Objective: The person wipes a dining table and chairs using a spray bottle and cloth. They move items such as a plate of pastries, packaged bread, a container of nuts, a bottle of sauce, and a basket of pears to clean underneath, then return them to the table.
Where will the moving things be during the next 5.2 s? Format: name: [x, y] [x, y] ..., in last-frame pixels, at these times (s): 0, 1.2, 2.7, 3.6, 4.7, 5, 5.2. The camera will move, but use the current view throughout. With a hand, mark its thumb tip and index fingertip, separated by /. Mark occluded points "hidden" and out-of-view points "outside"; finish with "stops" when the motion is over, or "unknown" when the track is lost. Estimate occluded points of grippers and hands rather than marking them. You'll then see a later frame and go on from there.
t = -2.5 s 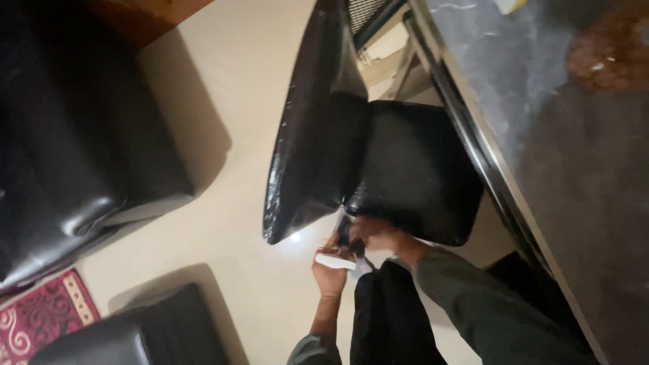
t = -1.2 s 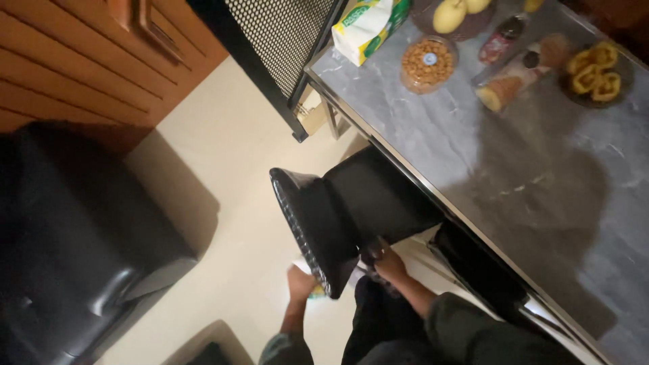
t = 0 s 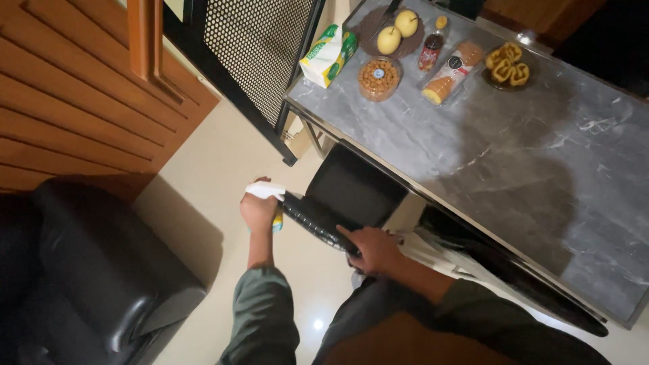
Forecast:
yellow spray bottle with white trigger: [272, 204] [329, 218] [406, 252] [432, 325] [306, 221] [287, 194] [282, 184]
dark striped cloth: [357, 260] [559, 250] [412, 152] [516, 232] [364, 119] [331, 104] [302, 98]
black leather dining chair: [335, 203] [345, 189] stops
left hand: [273, 193]/[268, 180] [331, 203]/[324, 190] [408, 243]/[408, 237] [434, 310]/[430, 311] [302, 209]/[301, 207] [285, 184]/[284, 183] [282, 176]/[282, 173]
right hand: [349, 261]/[345, 240] [489, 275]/[506, 258] [406, 176]/[396, 165] [519, 262]/[502, 250] [354, 144]/[351, 123] [322, 127]/[318, 108] [300, 114]/[291, 103]

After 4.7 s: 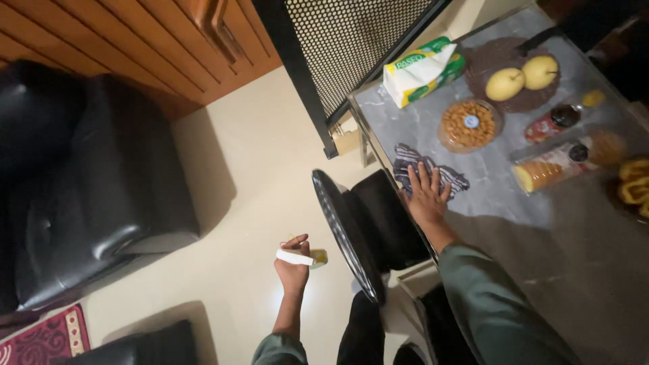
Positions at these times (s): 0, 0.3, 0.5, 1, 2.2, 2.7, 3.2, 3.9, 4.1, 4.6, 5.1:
yellow spray bottle with white trigger: [305, 258] [300, 214] [301, 200] [316, 166] [300, 226] [363, 353] outside outside outside outside outside
dark striped cloth: [428, 170] [398, 134] [370, 110] [402, 143] [468, 233] outside [484, 285] outside outside outside outside
left hand: [307, 243]/[307, 239] [303, 202]/[304, 199] [305, 190]/[306, 187] [325, 158]/[325, 153] [299, 210]/[296, 206] [357, 333]/[353, 326] outside outside outside outside outside
right hand: [401, 193]/[410, 168] [376, 154]/[381, 131] [359, 127]/[355, 109] [403, 156]/[402, 137] [441, 255]/[437, 241] outside [480, 296]/[479, 281] outside outside outside outside

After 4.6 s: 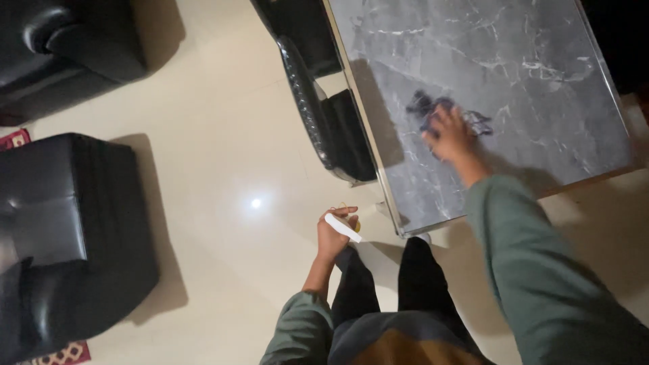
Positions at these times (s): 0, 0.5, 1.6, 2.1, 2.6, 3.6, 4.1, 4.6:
yellow spray bottle with white trigger: [347, 226] [385, 240] [452, 231] [525, 183] [551, 184] [536, 192] [545, 194] [566, 233]
dark striped cloth: [446, 115] [424, 208] [482, 149] outside [498, 118] [460, 106] [590, 43] [536, 194]
left hand: [358, 217]/[354, 212] [391, 227]/[390, 221] [464, 218]/[460, 209] [532, 165]/[523, 160] [554, 164]/[543, 163] [532, 175]/[523, 175] [549, 176]/[536, 175] [570, 215]/[558, 208]
right hand: [425, 134]/[434, 121] [430, 216]/[415, 205] [473, 181]/[466, 162] [643, 120]/outside [503, 157]/[485, 139] [464, 139]/[447, 122] [575, 76]/[587, 47] [552, 206]/[535, 203]

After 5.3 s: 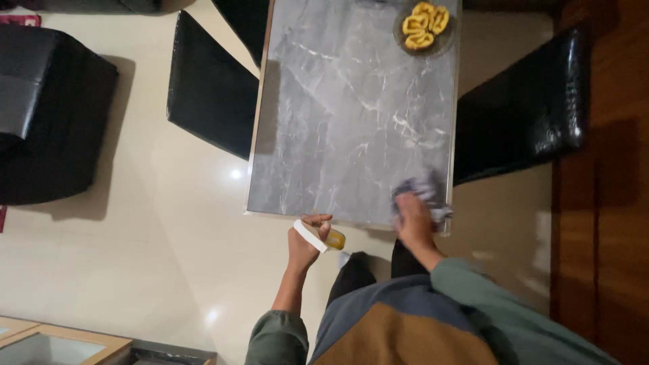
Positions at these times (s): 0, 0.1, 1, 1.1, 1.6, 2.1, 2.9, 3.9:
yellow spray bottle with white trigger: [321, 237] [334, 228] [387, 204] [384, 207] [382, 229] [396, 256] [434, 290] [490, 170]
dark striped cloth: [422, 199] [400, 194] [359, 138] [359, 172] [359, 96] [398, 215] [430, 272] [415, 113]
left hand: [330, 225]/[330, 217] [341, 215]/[341, 207] [388, 189]/[380, 184] [384, 192]/[377, 187] [380, 215]/[373, 210] [394, 241]/[387, 236] [431, 273]/[426, 265] [481, 157]/[471, 153]
right hand: [397, 215]/[400, 197] [382, 222]/[378, 198] [369, 165]/[348, 152] [376, 180]/[353, 180] [355, 112]/[346, 88] [408, 235]/[386, 235] [437, 259]/[422, 264] [412, 83]/[409, 65]

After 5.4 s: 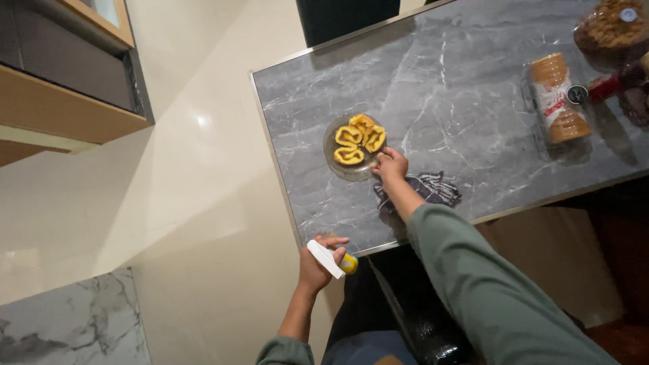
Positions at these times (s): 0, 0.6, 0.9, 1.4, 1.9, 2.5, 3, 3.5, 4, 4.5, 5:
yellow spray bottle with white trigger: [336, 261] [354, 264] [376, 260] [405, 267] [419, 225] [423, 242] [456, 272] [490, 276] [550, 242] [545, 256] [508, 279]
dark striped cloth: [424, 192] [431, 155] [407, 116] [464, 152] [409, 98] [476, 87] [544, 189] [522, 118] [571, 206] [560, 200] [463, 204]
left hand: [345, 249]/[348, 240] [365, 251]/[367, 252] [387, 246]/[381, 256] [408, 251]/[403, 257] [426, 208]/[419, 212] [428, 223]/[422, 229] [463, 253]/[456, 261] [495, 257]/[490, 267] [552, 221]/[546, 236] [541, 236]/[536, 246] [505, 264]/[502, 274]
right hand: [379, 154]/[385, 148] [410, 161]/[408, 143] [390, 131]/[382, 113] [442, 162]/[439, 142] [394, 114]/[382, 102] [450, 92]/[456, 69] [522, 194]/[518, 180] [482, 132]/[485, 107] [529, 212]/[521, 202] [522, 204]/[496, 204] [431, 207]/[405, 199]

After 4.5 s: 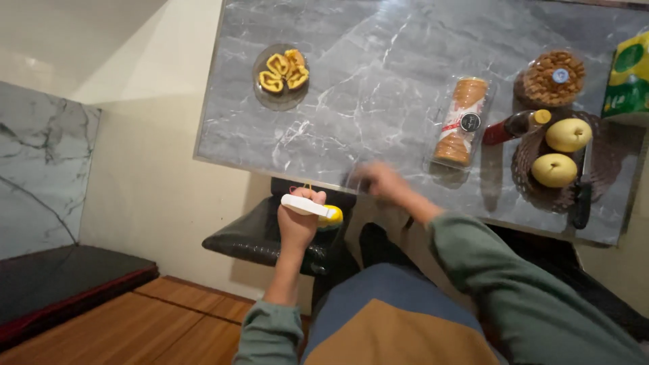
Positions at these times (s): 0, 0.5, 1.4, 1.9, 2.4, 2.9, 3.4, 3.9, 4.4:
yellow spray bottle with white trigger: [317, 211] [295, 221] [350, 191] [332, 192] [319, 198] [322, 195] [346, 188] [352, 183] [352, 194]
dark striped cloth: [360, 179] [285, 144] [454, 175] [454, 175] [454, 175] [454, 175] [412, 140] [405, 49] [447, 82]
bread roll in clear plastic package: [461, 123] [461, 123] [461, 123] [453, 114] [356, 90] [338, 89] stops
left hand: [323, 195]/[318, 202] [299, 209]/[294, 217] [358, 179]/[352, 184] [339, 178]/[332, 185] [325, 183]/[319, 192] [329, 182]/[324, 188] [354, 176]/[348, 183] [356, 175]/[352, 181] [358, 183]/[354, 190]
right hand: [376, 194]/[358, 183] [313, 161]/[293, 143] [465, 150]/[477, 155] [447, 135]/[468, 137] [356, 113]/[368, 96] [354, 139]/[370, 113] [422, 166]/[413, 150] [384, 83]/[380, 63] [428, 106]/[430, 84]

